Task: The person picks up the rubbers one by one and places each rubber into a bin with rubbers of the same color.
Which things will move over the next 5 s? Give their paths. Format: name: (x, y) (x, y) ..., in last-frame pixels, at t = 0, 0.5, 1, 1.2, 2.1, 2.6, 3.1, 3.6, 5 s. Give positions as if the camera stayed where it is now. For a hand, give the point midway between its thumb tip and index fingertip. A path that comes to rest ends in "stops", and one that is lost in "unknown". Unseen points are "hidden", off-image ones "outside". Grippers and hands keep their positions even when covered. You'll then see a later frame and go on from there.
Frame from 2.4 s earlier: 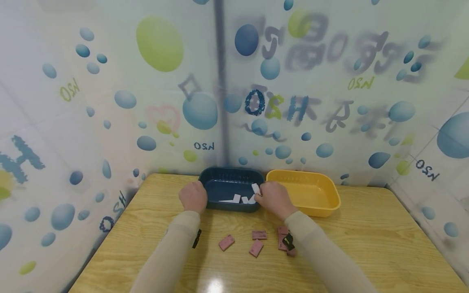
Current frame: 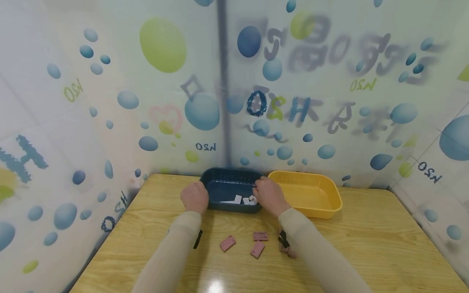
left hand: (196, 193) (197, 193) (196, 193) (196, 193) (195, 194) (195, 198) (195, 205) (213, 224) (227, 246)
right hand: (252, 190) (273, 189) (306, 189) (319, 189) (337, 206) stops

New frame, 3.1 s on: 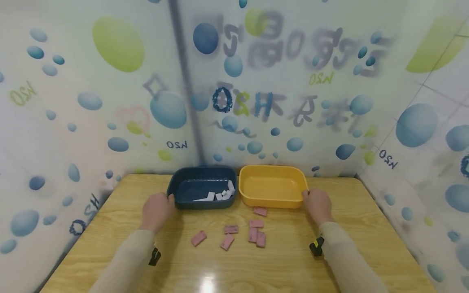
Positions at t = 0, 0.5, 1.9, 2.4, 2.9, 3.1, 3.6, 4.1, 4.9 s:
pink rubber: (199, 238) (199, 238) (199, 237) (199, 237) (199, 238) (199, 237) (203, 233) (209, 229) (220, 221)
left hand: (165, 204) (182, 221) (196, 242) (195, 242) (195, 241) (195, 240) (198, 237) (200, 234) (211, 227)

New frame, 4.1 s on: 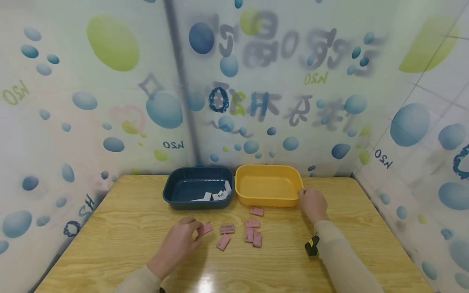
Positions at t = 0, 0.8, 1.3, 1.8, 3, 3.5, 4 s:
pink rubber: (205, 229) (216, 221) (223, 216) (230, 211) (245, 198) (246, 196) (247, 193)
left hand: (196, 234) (207, 227) (215, 222) (222, 217) (237, 204) (240, 202) (241, 197)

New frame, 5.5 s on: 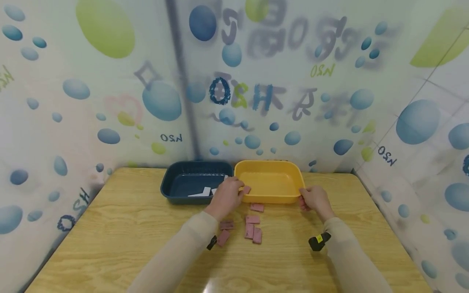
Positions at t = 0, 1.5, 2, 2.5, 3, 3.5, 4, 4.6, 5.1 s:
pink rubber: (227, 225) (227, 225) (227, 225) (227, 225) (228, 225) (230, 220) (234, 215) (246, 205) (249, 195)
left hand: (242, 190) (220, 215) (219, 224) (217, 228) (217, 228) (221, 222) (226, 217) (237, 206) (240, 199)

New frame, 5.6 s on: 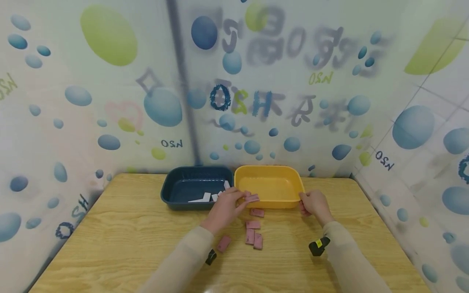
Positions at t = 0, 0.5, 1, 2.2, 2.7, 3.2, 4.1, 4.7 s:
left hand: (245, 200) (249, 198) (250, 197) (250, 192) (251, 192) (245, 190) (234, 217) (225, 236)

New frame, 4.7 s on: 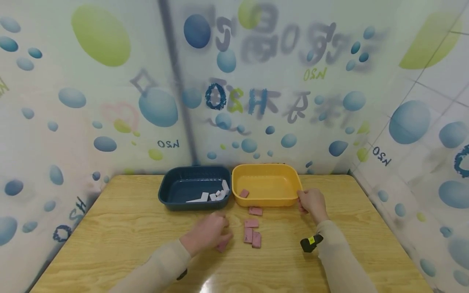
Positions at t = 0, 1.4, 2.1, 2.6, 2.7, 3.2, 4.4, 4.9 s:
pink rubber: (222, 245) (225, 240) (228, 231) (231, 224) (232, 224) (236, 216) (243, 200) (246, 196)
left hand: (223, 235) (221, 240) (225, 230) (229, 223) (229, 222) (234, 216) (245, 197) (248, 194)

